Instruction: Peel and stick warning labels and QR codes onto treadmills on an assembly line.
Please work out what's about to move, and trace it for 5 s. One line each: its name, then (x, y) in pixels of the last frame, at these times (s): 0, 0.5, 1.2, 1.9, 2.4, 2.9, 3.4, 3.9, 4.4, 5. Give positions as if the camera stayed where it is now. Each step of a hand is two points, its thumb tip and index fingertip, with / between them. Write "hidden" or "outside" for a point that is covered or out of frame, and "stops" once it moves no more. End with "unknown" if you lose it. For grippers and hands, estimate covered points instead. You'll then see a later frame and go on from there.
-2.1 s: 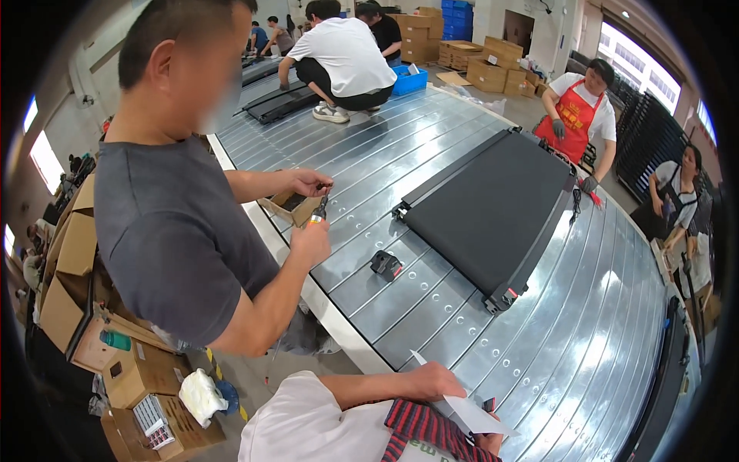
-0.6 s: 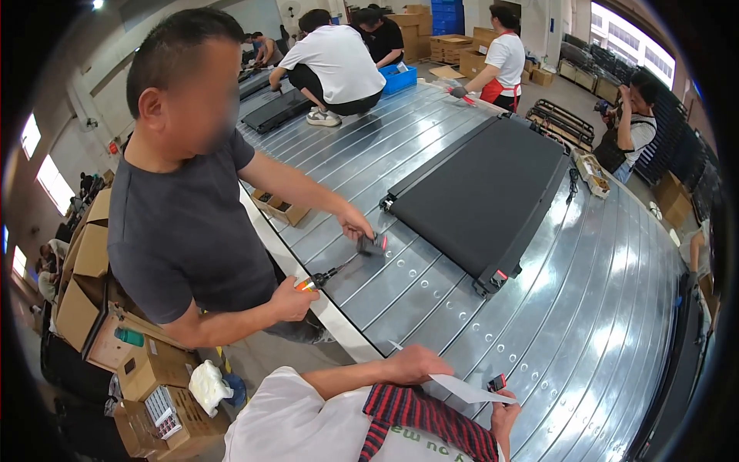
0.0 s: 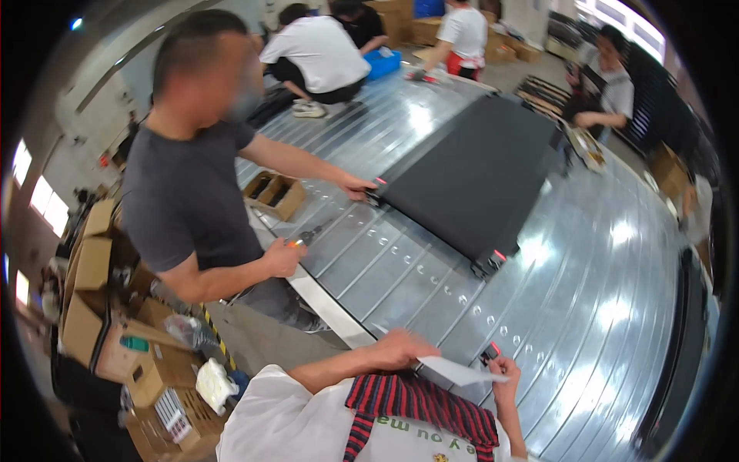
white sticker backing sheets: (453, 371) (447, 323) (467, 268) stops
red and black warning label: (490, 352) (532, 308) (507, 240) stops
left hand: (419, 358)/(436, 354) (432, 315)/(443, 317) (468, 256)/(473, 255) (473, 258)/(475, 257) (473, 258)/(476, 256) (475, 259)/(479, 257) (475, 259)/(479, 256) (477, 258)/(481, 255) (480, 261)/(482, 257) (473, 258)/(477, 256)
right hand: (492, 364)/(494, 365) (536, 318)/(535, 322) (510, 250)/(510, 253) stops

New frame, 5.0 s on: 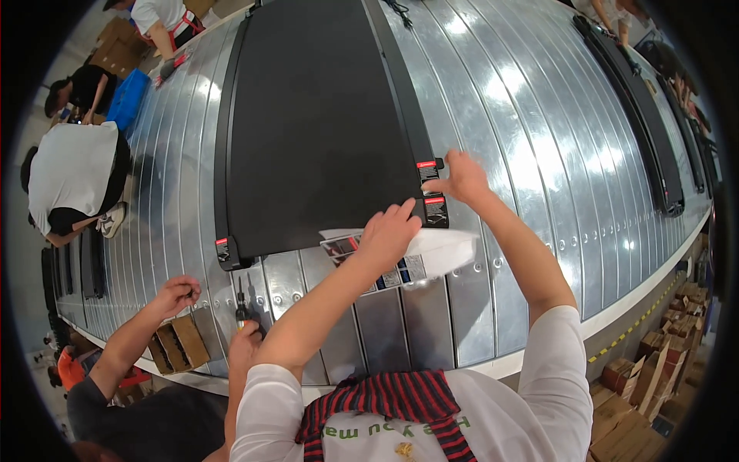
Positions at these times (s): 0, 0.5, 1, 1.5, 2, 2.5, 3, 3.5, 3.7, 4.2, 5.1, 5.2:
white sticker backing sheets: (410, 256) (384, 336) (310, 382) (303, 395) (315, 417) (351, 421) (319, 426) (288, 437) (291, 432) (291, 409) (325, 405) (330, 401)
red and black warning label: (428, 174) (457, 171) stops
left hand: (406, 234)/(407, 227) (364, 344)/(365, 334) (294, 401)/(293, 386) (295, 417)/(297, 401) (295, 438)/(298, 421) (344, 432)/(345, 416) (321, 437)/(324, 422) (289, 445)/(293, 435) (292, 441)/(296, 430) (283, 413)/(275, 405) (326, 387)/(322, 379) (325, 384)/(323, 373)
right hand: (434, 178)/(454, 162) (429, 147)/(439, 163) (414, 282)/(407, 273) (349, 388)/(347, 378) (353, 401)/(345, 388) (364, 420)/(353, 410) (338, 427)/(328, 420) (298, 439)/(292, 433) (301, 434)/(295, 428) (328, 400)/(330, 398) (323, 424)/(318, 426) (327, 416)/(322, 418)

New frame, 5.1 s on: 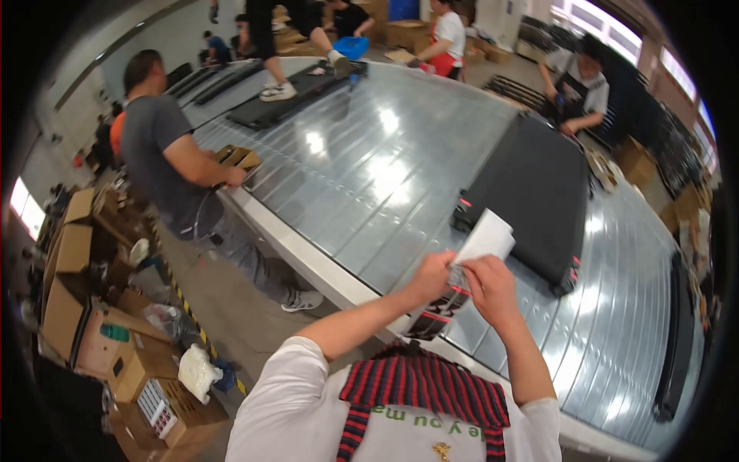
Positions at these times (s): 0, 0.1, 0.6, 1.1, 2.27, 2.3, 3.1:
white sticker backing sheets: (464, 271) (464, 276) (468, 229) (458, 226) (394, 259) (394, 261) (448, 227)
QR code sticker: hidden hidden (536, 195) (527, 188) (489, 214) (488, 216) (475, 207)
left hand: (461, 272)/(463, 266) (463, 269)/(464, 265) (456, 237)/(456, 234) (439, 230)/(439, 226) (401, 245)/(399, 246) (399, 247)/(398, 247) (450, 216)/(453, 216)
right hand: (469, 269)/(468, 265) (471, 270)/(471, 266) (519, 229)/(536, 203) (513, 231)/(528, 200) (495, 220)/(494, 224) (493, 223)/(492, 228) (480, 208)/(480, 211)

